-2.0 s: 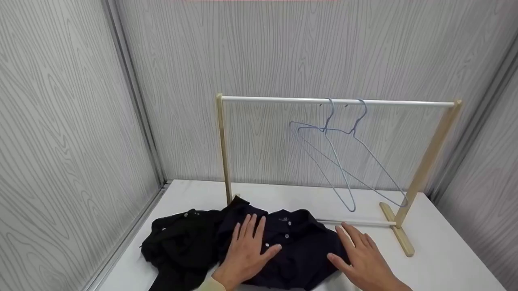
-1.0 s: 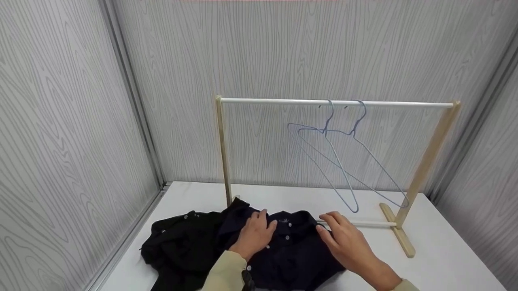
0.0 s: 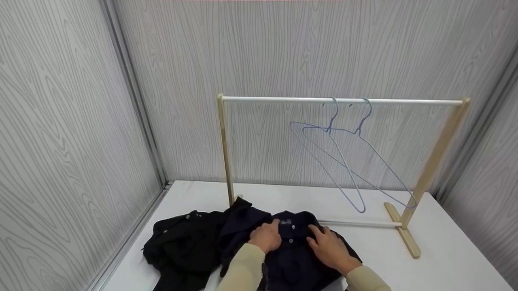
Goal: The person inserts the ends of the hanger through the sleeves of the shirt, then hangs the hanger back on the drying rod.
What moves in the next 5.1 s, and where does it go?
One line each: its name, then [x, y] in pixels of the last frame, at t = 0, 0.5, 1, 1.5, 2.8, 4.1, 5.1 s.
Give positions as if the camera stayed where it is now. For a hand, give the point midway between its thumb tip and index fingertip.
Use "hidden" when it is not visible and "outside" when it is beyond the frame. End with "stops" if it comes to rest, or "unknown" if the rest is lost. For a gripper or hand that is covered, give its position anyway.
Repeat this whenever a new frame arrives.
left hand: [274, 223] [267, 220] [265, 219] [268, 212] [263, 215] [264, 221] [264, 222]
right hand: [305, 227] [312, 228] [319, 225] [322, 233] [326, 212] [344, 172] [350, 171]

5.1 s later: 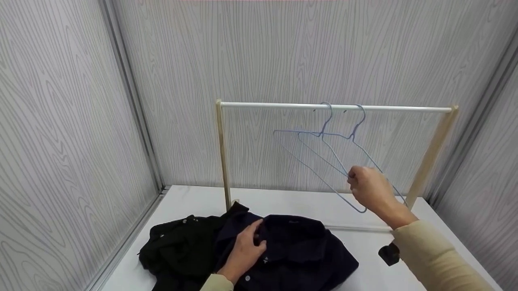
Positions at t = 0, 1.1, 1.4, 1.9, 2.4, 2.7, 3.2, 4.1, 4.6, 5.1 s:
blue wire hanger: [321, 150] [327, 149] [324, 160] [323, 187] [327, 208] [331, 215] [326, 219] [312, 225] [305, 221] [296, 221]
left hand: [260, 226] [258, 226] [259, 226] [259, 227] [258, 225] [257, 223] [256, 214] [278, 206] [284, 204] [289, 203]
right hand: [345, 176] [360, 182] [362, 190] [371, 209] [378, 221] [382, 227] [378, 232] [363, 234] [352, 234] [345, 238]

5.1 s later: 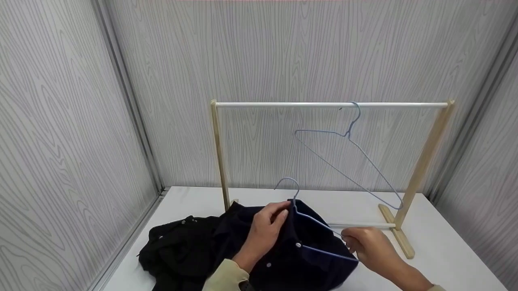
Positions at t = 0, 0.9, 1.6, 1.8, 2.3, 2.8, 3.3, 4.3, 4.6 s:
blue wire hanger: [294, 220] [283, 226] [275, 222] [276, 221] [278, 221] [272, 222] [267, 220] [282, 218] [288, 223]
left hand: [286, 202] [286, 208] [276, 201] [278, 199] [280, 199] [275, 200] [268, 198] [280, 206] [287, 215]
right hand: [343, 236] [330, 237] [359, 225] [353, 230] [327, 232] [328, 234] [337, 227] [347, 218] [342, 218]

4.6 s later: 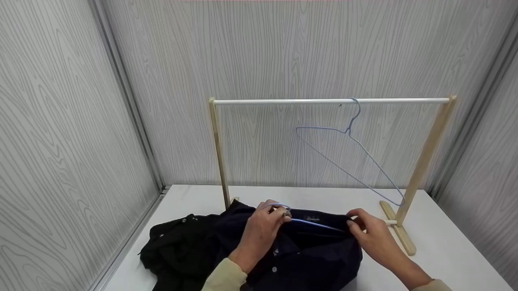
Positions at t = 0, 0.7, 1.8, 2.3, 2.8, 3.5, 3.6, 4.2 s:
navy button-up shirt: [293, 255] [292, 258] [295, 256] [292, 255] [293, 257] [292, 255] [292, 253] [294, 242]
blue wire hanger: [288, 221] [305, 227] [315, 220] [305, 217] [304, 219] [297, 215] [295, 213] [296, 190]
left hand: [287, 213] [302, 221] [278, 210] [271, 207] [272, 207] [253, 208] [252, 207] [253, 188]
right hand: [342, 215] [314, 226] [332, 222] [337, 224] [342, 225] [339, 225] [341, 226] [346, 200]

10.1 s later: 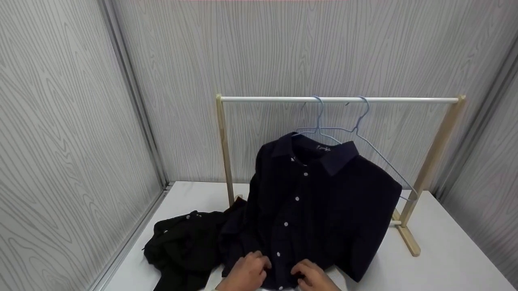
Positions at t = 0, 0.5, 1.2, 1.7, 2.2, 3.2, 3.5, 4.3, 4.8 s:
black shirt: [186, 245] [186, 245] [186, 245] [186, 245] [186, 245] [180, 242] [177, 244] [189, 239] [210, 236]
left hand: [264, 264] [274, 265] [286, 247] [285, 246] [263, 234] [210, 223] [211, 234] [203, 231] [217, 228]
right hand: [292, 271] [286, 274] [292, 258] [292, 253] [289, 248] [221, 266] [228, 261] [249, 242] [255, 232]

